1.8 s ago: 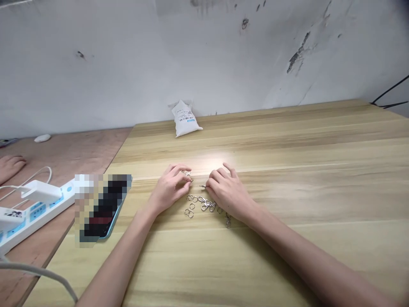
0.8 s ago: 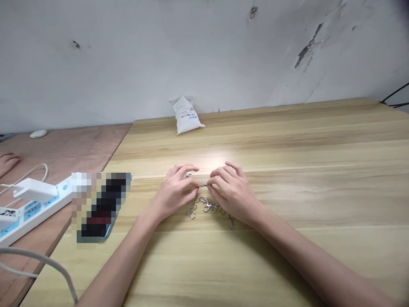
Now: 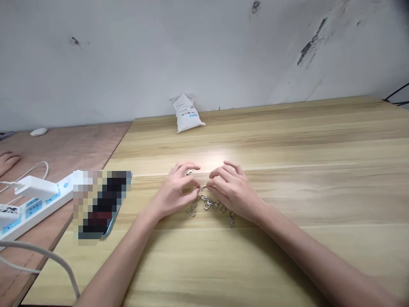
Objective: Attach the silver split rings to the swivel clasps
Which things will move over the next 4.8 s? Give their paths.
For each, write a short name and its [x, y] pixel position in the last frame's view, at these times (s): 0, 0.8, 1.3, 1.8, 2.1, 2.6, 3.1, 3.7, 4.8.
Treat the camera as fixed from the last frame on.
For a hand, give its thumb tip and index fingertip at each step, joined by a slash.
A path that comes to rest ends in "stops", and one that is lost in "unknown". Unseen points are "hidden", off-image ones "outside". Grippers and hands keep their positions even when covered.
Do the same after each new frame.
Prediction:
silver swivel clasp: [205, 187] [201, 191] [201, 191] [202, 189] [204, 182] [208, 178] stops
silver split ring: [201, 188] [201, 184] [202, 186] [202, 184] [201, 181] stops
left hand: [197, 187]/[199, 190] [199, 182]/[200, 185] [200, 184]/[203, 186] [200, 184]/[204, 185] [197, 181]/[202, 182] stops
right hand: [212, 183]/[209, 188] [207, 193]/[203, 197] [206, 194]/[202, 196] [207, 193]/[202, 195] [207, 192]/[204, 195] [214, 177]/[213, 180] stops

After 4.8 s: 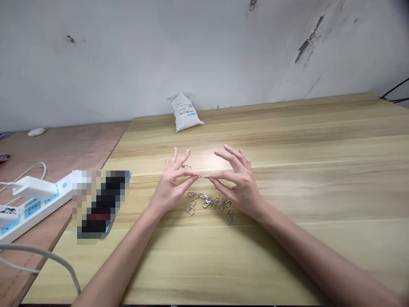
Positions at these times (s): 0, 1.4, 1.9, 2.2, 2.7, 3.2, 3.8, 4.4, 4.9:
silver split ring: [199, 177] [203, 177] [203, 176] [204, 175] [205, 176] [204, 184] [201, 179] [198, 174] [202, 177]
left hand: [197, 177]/[199, 178] [202, 177]/[203, 176] [204, 183]/[207, 184] [201, 177]/[203, 177] [204, 177]/[205, 178] [204, 187]/[203, 188] [200, 188]/[198, 193] [197, 175]/[196, 175] [200, 179]/[201, 180]
right hand: [213, 177]/[210, 180] [207, 180]/[203, 176] [208, 184]/[207, 185] [209, 180]/[209, 181] [211, 182]/[209, 183] [213, 180]/[210, 181] [209, 188]/[201, 187] [211, 178]/[210, 182] [212, 176]/[211, 180]

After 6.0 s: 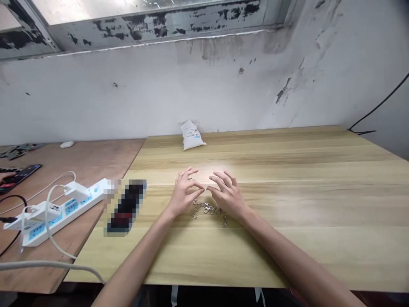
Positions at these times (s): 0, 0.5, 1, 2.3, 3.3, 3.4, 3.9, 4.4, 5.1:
silver swivel clasp: [206, 188] [193, 181] [193, 181] [193, 181] hidden hidden hidden hidden hidden
silver swivel clasp: hidden hidden [202, 203] [209, 196] [207, 191] stops
silver split ring: hidden hidden [197, 202] [203, 196] [204, 192] [205, 192] [205, 192] [206, 193] [203, 189]
left hand: [201, 188]/[201, 190] [191, 190]/[192, 189] [197, 199]/[195, 201] [201, 194]/[203, 199] [202, 192]/[203, 193] [203, 192]/[203, 194] [203, 192]/[204, 195] [205, 193]/[206, 194] [205, 191]/[202, 185]
right hand: [212, 188]/[208, 189] [206, 202]/[205, 201] [206, 200]/[207, 204] [211, 198]/[210, 199] [210, 192]/[209, 193] [210, 191]/[209, 192] [211, 189]/[210, 189] [208, 193]/[204, 194] [209, 194]/[204, 195]

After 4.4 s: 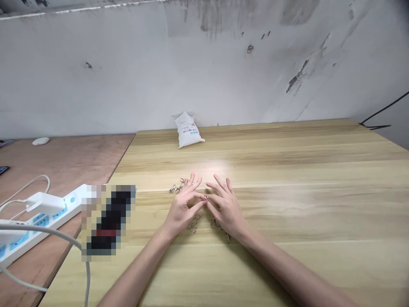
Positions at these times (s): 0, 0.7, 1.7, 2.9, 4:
silver swivel clasp: [207, 198] [204, 197] [188, 187] [189, 193] [189, 193]
silver swivel clasp: hidden hidden [213, 223] [207, 211] [203, 205]
silver split ring: hidden hidden [189, 211] [192, 209] [197, 204]
left hand: [204, 200]/[205, 202] [204, 198]/[201, 191] [186, 190]/[188, 191] [192, 209]/[191, 210] [195, 202]/[193, 206]
right hand: [208, 200]/[203, 200] [209, 201]/[203, 203] [214, 216]/[212, 210] [210, 206]/[213, 214] [209, 204]/[208, 206]

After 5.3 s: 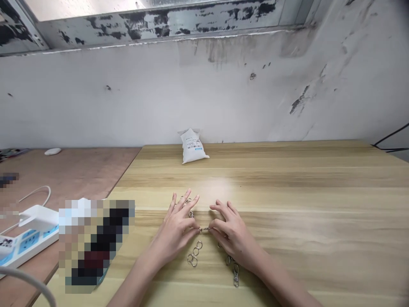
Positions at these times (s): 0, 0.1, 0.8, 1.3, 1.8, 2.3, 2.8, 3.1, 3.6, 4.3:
silver swivel clasp: [206, 229] [205, 228] [205, 229] [204, 228] [204, 219] [210, 225] [212, 224] [213, 221] [214, 224] [214, 227]
silver split ring: [201, 229] [200, 229] [200, 229] [200, 228] [202, 214] [207, 224] [210, 224] [212, 222] [212, 225] [213, 229]
left hand: [198, 227]/[196, 232] [199, 227]/[196, 232] [198, 226]/[195, 233] [198, 226]/[196, 233] [200, 214]/[201, 218] [204, 222]/[212, 224] [209, 224]/[212, 223] [210, 225]/[211, 227] [208, 226]/[208, 230] [211, 229]/[208, 229]

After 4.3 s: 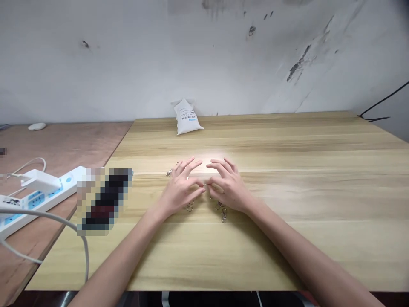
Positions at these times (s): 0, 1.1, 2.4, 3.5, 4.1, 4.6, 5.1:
silver swivel clasp: [206, 186] [203, 188] [197, 172] stops
silver split ring: [204, 188] [202, 188] [197, 168] stops
silver swivel clasp: hidden hidden [212, 196] [204, 185] [203, 186] [202, 183] [201, 189]
silver split ring: hidden hidden [193, 198] [196, 182] [195, 178] [198, 185] [201, 185]
left hand: [203, 188]/[200, 188] [201, 190]/[201, 193] [190, 185]/[191, 186] [193, 182]/[199, 183] [194, 179]/[195, 180] [198, 184]/[196, 187] [200, 185]/[199, 188]
right hand: [210, 185]/[209, 188] [205, 188]/[205, 192] [214, 195]/[212, 195] [207, 186]/[205, 189] [206, 187]/[204, 190] [206, 182]/[203, 183] [205, 185]/[202, 183]

